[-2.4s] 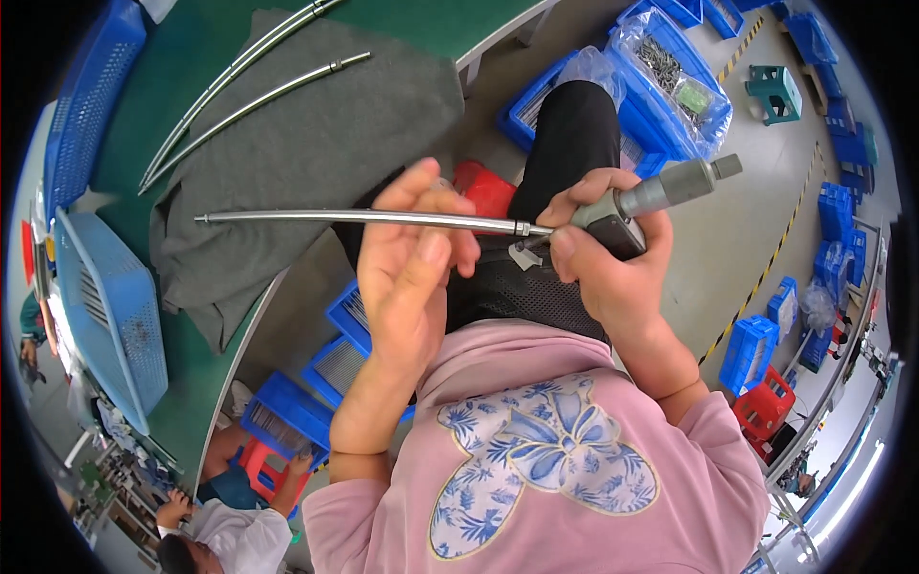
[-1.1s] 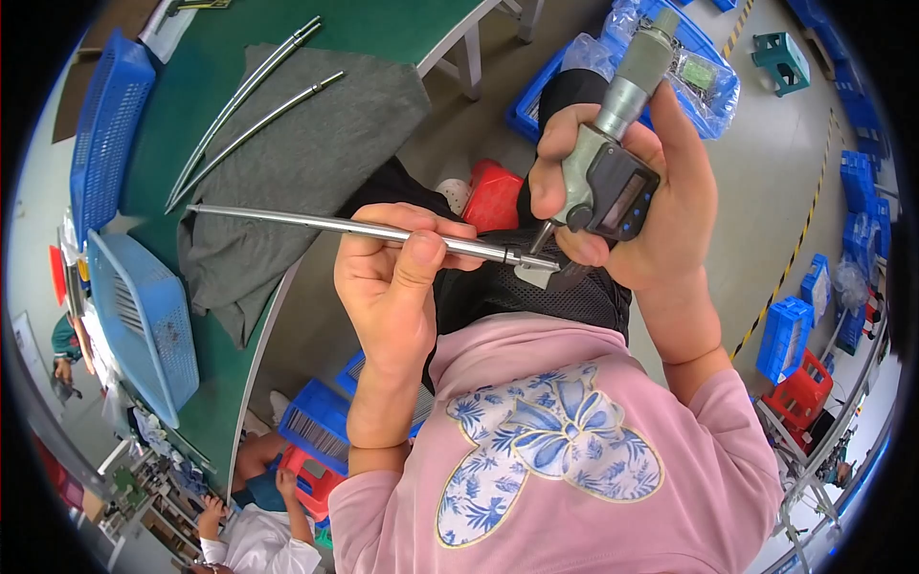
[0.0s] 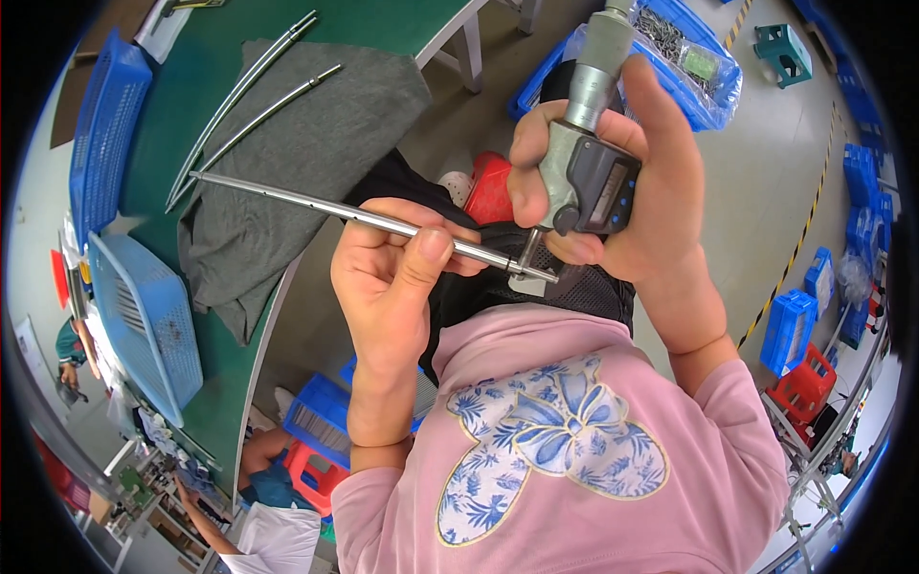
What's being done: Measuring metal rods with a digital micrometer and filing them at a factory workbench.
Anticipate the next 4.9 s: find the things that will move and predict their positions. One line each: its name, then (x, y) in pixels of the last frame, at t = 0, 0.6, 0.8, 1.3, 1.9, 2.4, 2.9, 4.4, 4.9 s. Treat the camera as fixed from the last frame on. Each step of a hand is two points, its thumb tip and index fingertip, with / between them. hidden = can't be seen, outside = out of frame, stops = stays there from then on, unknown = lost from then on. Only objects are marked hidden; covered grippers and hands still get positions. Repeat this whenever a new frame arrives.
silver metal rod: hidden (374, 228) (374, 228) (382, 232) (359, 243) (339, 263) (333, 263) (372, 238) (384, 248)
digital micrometer: (589, 161) (566, 167) (563, 172) (572, 178) (578, 142) (592, 194) (588, 190) (605, 177) (653, 185)
right hand: (631, 60)/(519, 147) (606, 70)/(506, 167) (615, 67)/(494, 166) (614, 75)/(505, 164) (615, 111)/(515, 145) (553, 265)/(536, 201) (545, 262)/(534, 196) (605, 165)/(562, 154) (718, 102)/(599, 170)

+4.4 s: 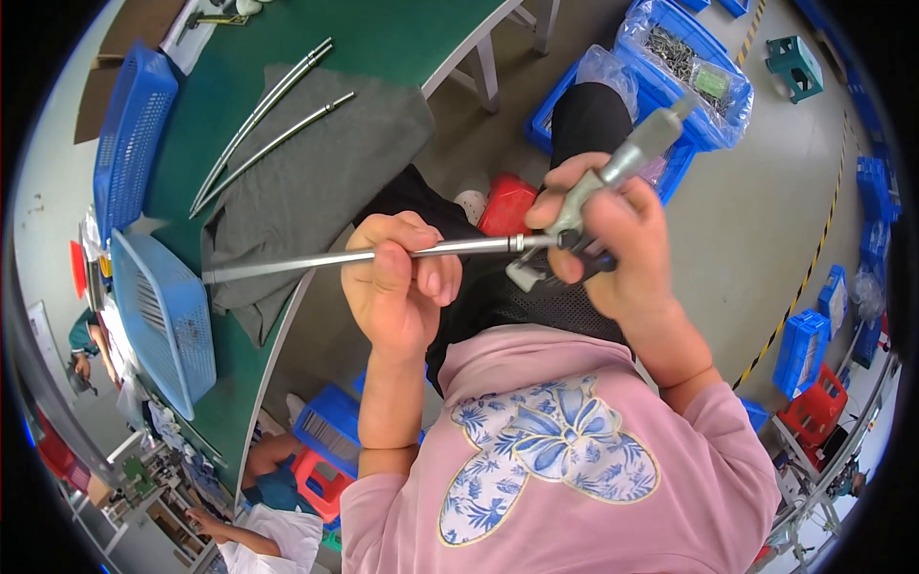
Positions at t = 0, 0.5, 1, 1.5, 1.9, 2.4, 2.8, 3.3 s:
silver metal rod: (378, 253) (388, 262) (400, 247) (405, 244) (403, 241) (405, 241) (402, 245) (395, 251)
digital micrometer: (596, 198) (635, 205) (618, 207) (611, 203) (607, 198) (603, 195) (595, 201) (568, 207)
left hand: (378, 250)/(425, 241) (393, 259)/(441, 266) (406, 236)/(453, 254) (413, 229)/(461, 252) (410, 227)/(455, 248) (415, 228)/(460, 248) (408, 232)/(444, 251) (391, 235)/(426, 261)
right hand: (594, 187)/(557, 177) (702, 119)/(582, 192) (668, 108)/(566, 205) (667, 103)/(559, 195) (654, 105)/(553, 196) (645, 99)/(545, 184) (644, 103)/(533, 197) (621, 109)/(502, 207)

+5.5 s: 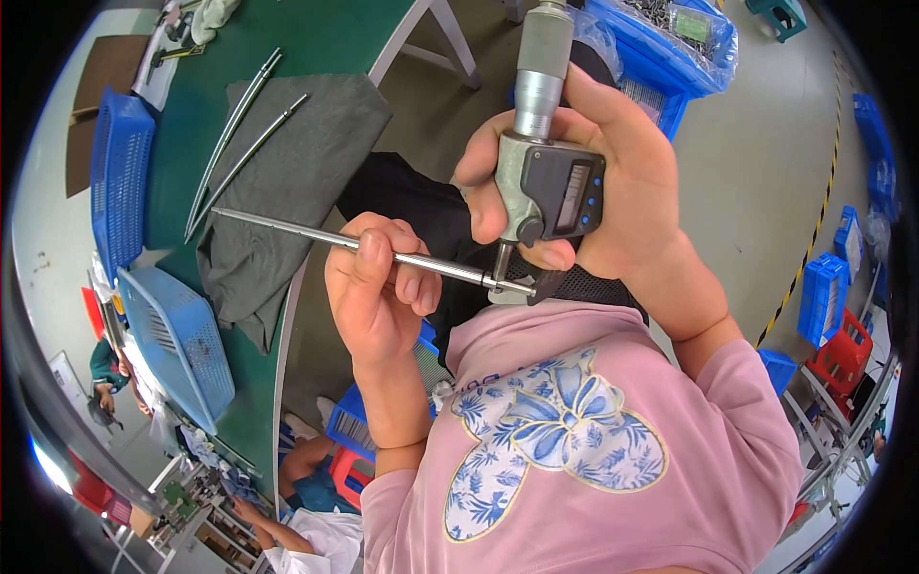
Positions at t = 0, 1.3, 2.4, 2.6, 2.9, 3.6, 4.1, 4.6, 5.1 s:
silver metal rod: (369, 248) (374, 250) (375, 248) (377, 246) (377, 248) (375, 250) (357, 250) (366, 241) (204, 205)
digital micrometer: (546, 169) (545, 175) (544, 177) (548, 172) (550, 176) (539, 180) (588, 176) (589, 186) (602, 116)
left hand: (364, 232)/(403, 248) (359, 233)/(402, 250) (363, 230)/(404, 250) (365, 227)/(406, 248) (369, 230)/(412, 247) (364, 235)/(403, 251) (345, 237)/(396, 248) (364, 220)/(412, 240) (232, 181)/(272, 201)
right hand: (578, 59)/(471, 166) (568, 67)/(480, 181) (579, 57)/(464, 183) (581, 58)/(468, 178) (593, 54)/(469, 173) (580, 54)/(462, 186) (609, 161)/(520, 193) (624, 142)/(529, 187) (597, 138)/(555, 115)

